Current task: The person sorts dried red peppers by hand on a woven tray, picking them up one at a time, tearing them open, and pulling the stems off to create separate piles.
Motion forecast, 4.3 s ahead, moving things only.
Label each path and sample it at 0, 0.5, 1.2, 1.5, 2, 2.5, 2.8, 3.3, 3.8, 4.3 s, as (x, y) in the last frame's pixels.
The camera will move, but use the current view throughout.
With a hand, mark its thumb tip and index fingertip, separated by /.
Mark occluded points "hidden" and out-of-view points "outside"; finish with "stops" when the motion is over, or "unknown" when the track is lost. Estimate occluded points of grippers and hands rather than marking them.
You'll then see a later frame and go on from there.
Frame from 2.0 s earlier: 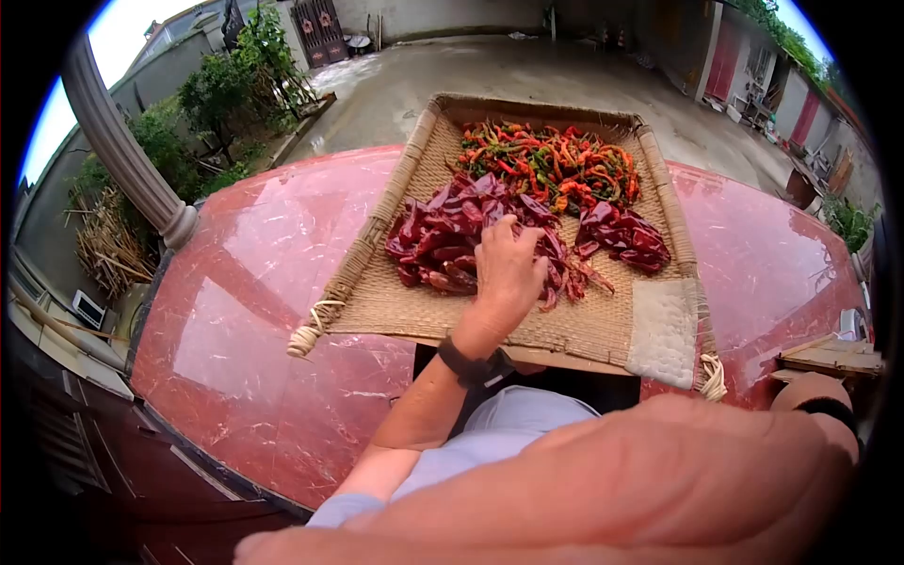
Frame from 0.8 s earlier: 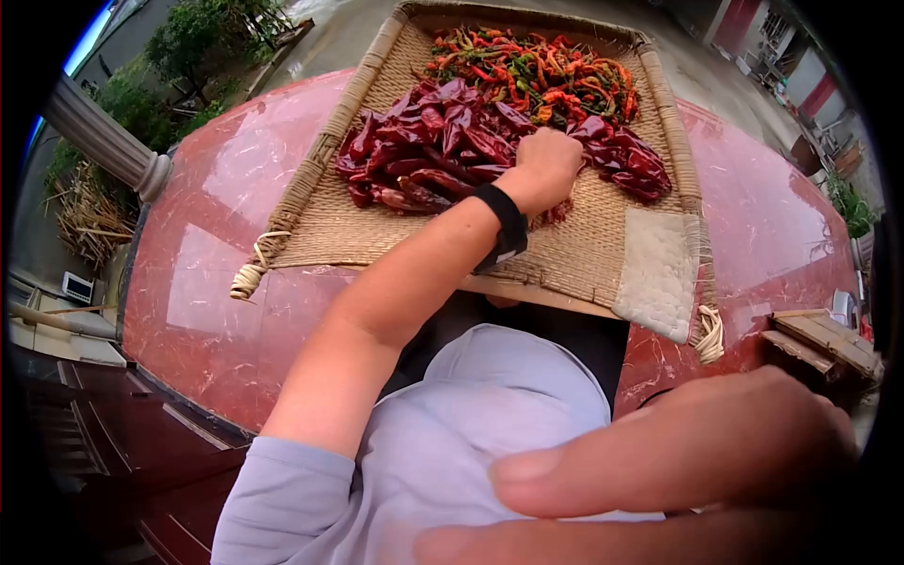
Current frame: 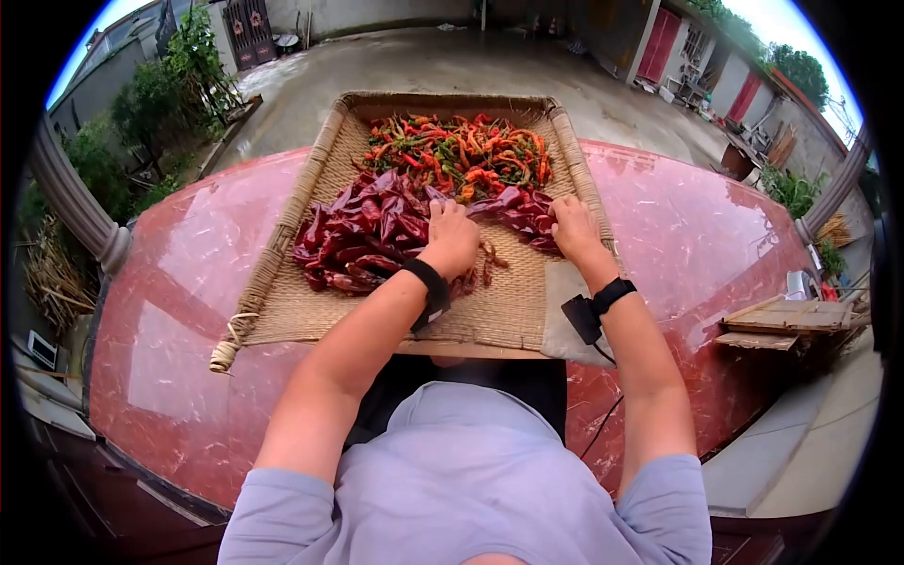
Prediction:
dried dark red pepper: (548, 233) (516, 228) (386, 198) hidden hidden hidden hidden hidden hidden hidden
dried dark red pepper: hidden hidden hidden hidden (520, 221) (504, 240) (513, 224) (389, 208) hidden hidden
dried dark red pepper: hidden hidden hidden hidden hidden hidden hidden (513, 237) (482, 221) (377, 206)
left hand: (461, 246)/(460, 241) (514, 224)/(511, 226) (401, 197)/(374, 174) (487, 243)/(485, 231) (405, 190)/(400, 188) (432, 216)/(417, 197) (468, 243)/(460, 221) (410, 206)/(386, 191) (467, 227)/(453, 219) (397, 199)/(358, 186)
right hand: (554, 222)/(553, 212) (514, 234)/(513, 231) (567, 256)/(563, 237) (557, 260)/(563, 242) (526, 230)/(533, 212) (529, 238)/(532, 228) (537, 230)/(542, 223) (525, 241)/(536, 226) (497, 233)/(501, 225) (501, 219)/(498, 206)

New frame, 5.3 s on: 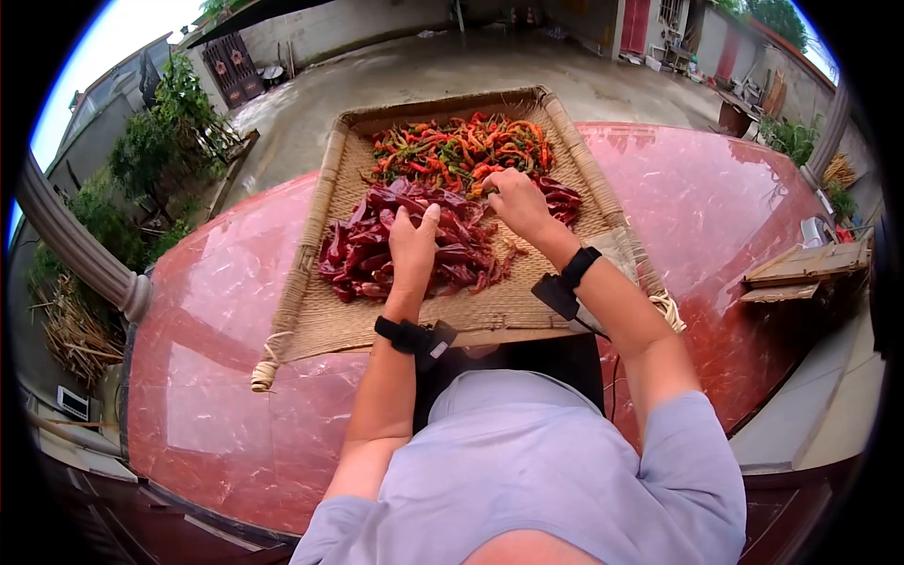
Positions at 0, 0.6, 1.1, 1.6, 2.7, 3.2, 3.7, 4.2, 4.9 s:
dried dark red pepper: hidden (496, 188) (475, 176) (417, 211) hidden hidden hidden hidden hidden
dried dark red pepper: hidden hidden hidden hidden hidden hidden hidden (525, 204) (477, 226)
left hand: (434, 206)/(415, 208) (422, 214)/(410, 196) (471, 219)/(466, 218) (441, 209)/(389, 191) (480, 223)/(457, 197) (439, 207)/(400, 187) (449, 221)/(443, 203) (462, 226)/(462, 213) (456, 219)/(459, 221)
right hand: (493, 193)/(491, 186) (505, 191)/(505, 182) (479, 183)/(476, 184) (471, 199)/(477, 188) (500, 223)/(495, 216) (504, 224)/(502, 217) (532, 210)/(539, 189) (543, 193)/(543, 174) (495, 222)/(486, 221)

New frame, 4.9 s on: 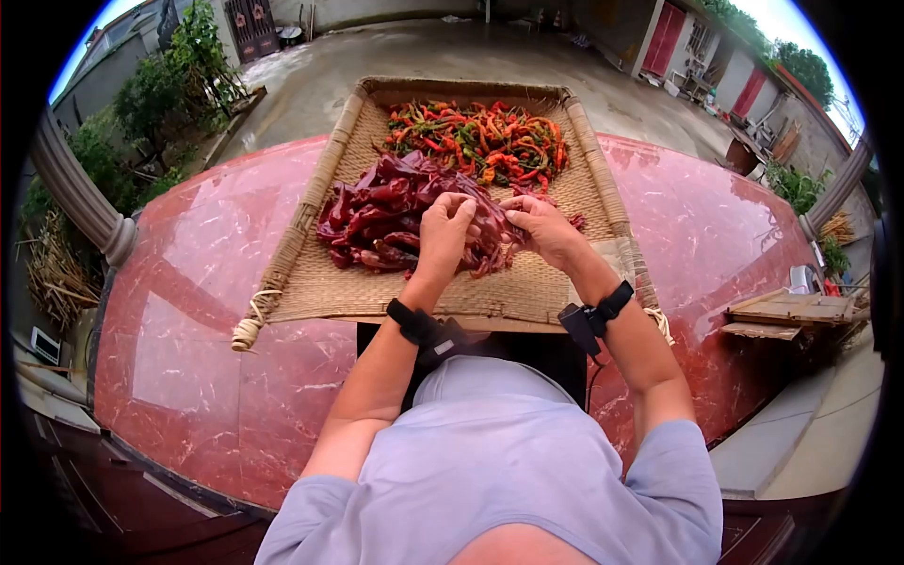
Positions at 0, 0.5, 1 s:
dried dark red pepper: (487, 212) (476, 200) (417, 186)
left hand: (472, 200)/(474, 203) (465, 194)/(450, 179) (436, 180)/(433, 184)
right hand: (508, 210)/(500, 208) (508, 209)/(501, 202) (516, 179)/(510, 170)

